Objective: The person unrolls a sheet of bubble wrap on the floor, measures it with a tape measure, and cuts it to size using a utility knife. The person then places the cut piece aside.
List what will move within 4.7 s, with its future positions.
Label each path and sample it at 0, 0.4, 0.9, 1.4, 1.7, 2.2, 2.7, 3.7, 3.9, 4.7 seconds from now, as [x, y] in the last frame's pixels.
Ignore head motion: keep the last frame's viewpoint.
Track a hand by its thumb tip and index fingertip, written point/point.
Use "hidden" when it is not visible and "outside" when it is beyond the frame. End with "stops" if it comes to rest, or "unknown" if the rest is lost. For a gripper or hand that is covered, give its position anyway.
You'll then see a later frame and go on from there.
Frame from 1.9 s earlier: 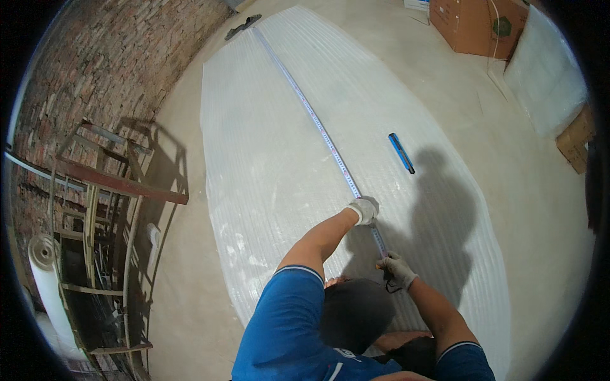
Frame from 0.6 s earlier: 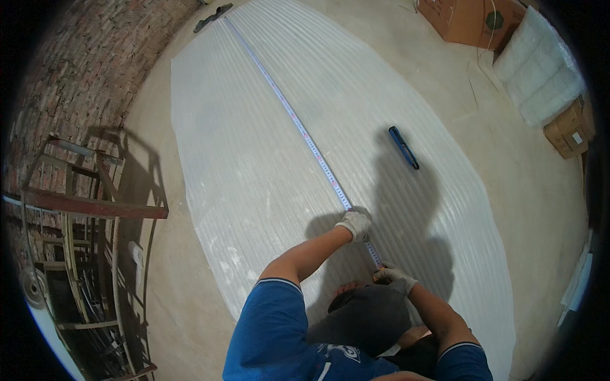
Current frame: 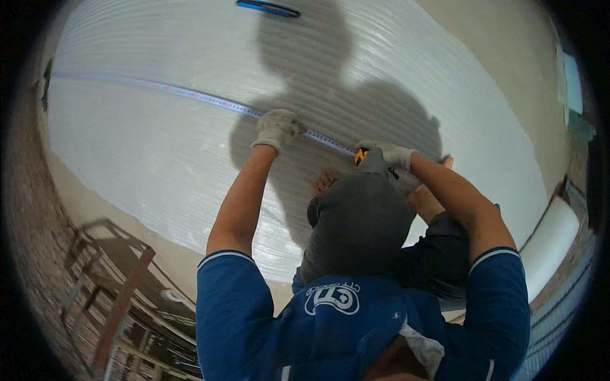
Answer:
yellow and black tape measure: [364, 157] [442, 189] [497, 215] [482, 210] [479, 210] [478, 213] [473, 209] [469, 204] [468, 203] [461, 209]
left hand: [299, 128]/[296, 126] [289, 129]/[291, 127] [270, 125]/[268, 123] [262, 123]/[259, 128] [261, 120]/[258, 124] [257, 118]/[253, 121] [248, 117]/[244, 113] [449, 206]/[458, 197] [447, 205]/[458, 195] [443, 202]/[454, 193]
right hand: [362, 162]/[361, 158] [431, 199]/[432, 183] [483, 209]/[483, 210] [471, 203]/[471, 201] [470, 203]/[472, 200] [469, 205]/[470, 203] [468, 200]/[469, 200] [467, 203]/[466, 201] [466, 199]/[466, 197] [474, 208]/[479, 204]

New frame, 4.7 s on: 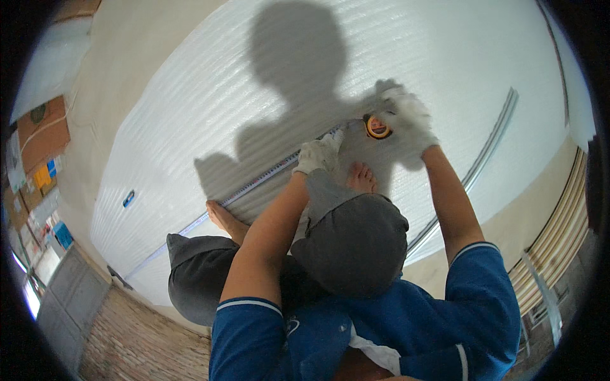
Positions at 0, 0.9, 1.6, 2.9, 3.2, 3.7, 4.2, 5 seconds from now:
yellow and black tape measure: [377, 126] [372, 108] [360, 115] [341, 127] [337, 127] [338, 127] [340, 128] [328, 121]
long metal straightedge: [471, 178] [423, 151] [390, 133] [384, 144] [386, 149] [380, 148] [378, 145] [376, 143]
left hand: [331, 154]/[342, 125] [329, 148]/[344, 123] [333, 143]/[340, 129] [352, 144]/[335, 117] [344, 143]/[331, 117] [347, 142]/[336, 119] [347, 144]/[338, 118] [332, 142]/[339, 117]
right hand: [383, 111]/[393, 92] [414, 149]/[429, 133] [381, 142]/[394, 118] [369, 141]/[381, 116] [382, 163]/[391, 141] [371, 156]/[380, 136] [370, 148]/[381, 129] [354, 141]/[367, 125]

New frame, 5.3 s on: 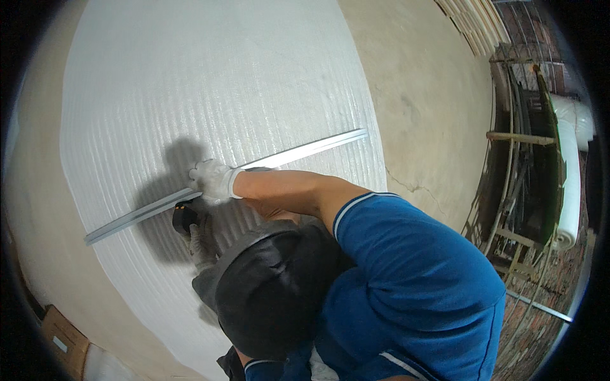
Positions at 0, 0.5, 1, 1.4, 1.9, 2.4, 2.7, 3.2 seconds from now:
yellow and black tape measure: [184, 218] [184, 215] [193, 212] [191, 214] [191, 215] [190, 212] [188, 215] [193, 249]
long metal straightedge: [224, 177] [218, 177] [214, 177] [213, 175] stops
left hand: [194, 223]/[183, 212] [191, 221]/[187, 214] [205, 214]/[190, 203] [204, 215]/[186, 204] [205, 217]/[187, 205] [205, 212]/[184, 201] [203, 215]/[184, 203] [204, 252]/[197, 249]
right hand: [207, 195]/[196, 185] [209, 191]/[198, 182] [224, 181]/[211, 172] [224, 185]/[216, 172] [224, 185]/[213, 172] [222, 191]/[216, 176] [223, 195]/[213, 179] [214, 198]/[192, 183]

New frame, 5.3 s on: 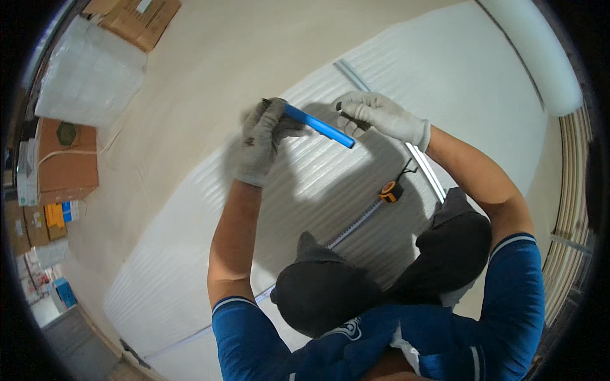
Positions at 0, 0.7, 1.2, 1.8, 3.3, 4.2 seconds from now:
blue utility knife: [313, 123] [393, 111] [386, 118] [384, 77] [444, 171] [479, 281]
left hand: [274, 105]/[287, 106] [354, 104]/[350, 103] [371, 104]/[378, 100] [385, 125]/[376, 99] [428, 173]/[426, 156] [416, 168]/[414, 152]
right hand: [347, 105]/[335, 115] [395, 118]/[388, 113] [399, 136]/[386, 129] [388, 85]/[387, 74] [444, 180]/[440, 169] [482, 291]/[478, 282]

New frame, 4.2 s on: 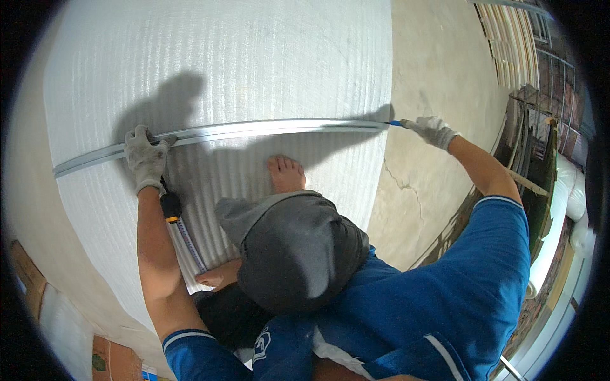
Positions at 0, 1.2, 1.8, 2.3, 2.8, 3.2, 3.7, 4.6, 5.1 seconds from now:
yellow and black tape measure: [171, 206] [189, 208] [185, 192] [165, 208] [138, 178] [138, 171] [142, 171] [144, 283] [134, 310]
blue utility knife: [402, 124] [329, 62] stops
left hand: [169, 139]/[149, 134] [195, 242]/[179, 237] [222, 282]/[220, 281] [203, 278]/[203, 280] [175, 270]/[177, 265] [169, 279]/[174, 279] [134, 293]/[124, 288] [136, 288]/[135, 282] [128, 309]/[125, 306]
right hand: [419, 127]/[403, 122] [188, 205]/[170, 211] [188, 202]/[171, 213] [174, 217]/[153, 228] [147, 195]/[125, 200] [154, 179]/[132, 177] [155, 191]/[125, 182] [191, 158]/[176, 154] [128, 168]/[117, 169]

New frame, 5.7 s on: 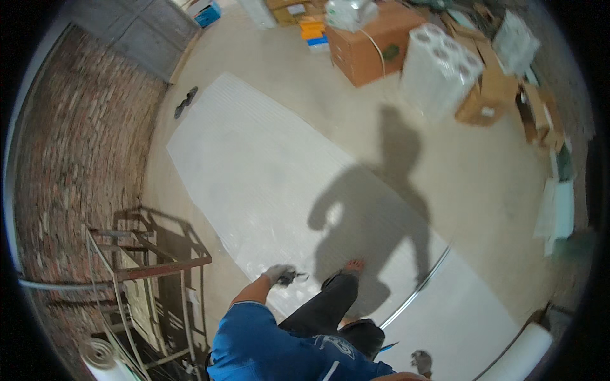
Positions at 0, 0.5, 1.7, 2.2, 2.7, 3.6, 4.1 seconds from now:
yellow and black tape measure: [286, 277] [273, 242] [231, 28] [232, 7] outside hidden hidden
left hand: [293, 268]/[294, 275] [277, 228]/[283, 234] [219, 36]/[237, 36] [197, 83]/[199, 91] [190, 60]/[192, 64] [218, 60]/[227, 65] [241, 86]/[252, 90]
right hand: [414, 355]/[411, 354] [445, 294]/[443, 294] [227, 30]/[233, 28] [227, 10]/[232, 9] outside [224, 23]/[225, 24] [185, 63]/[186, 62]

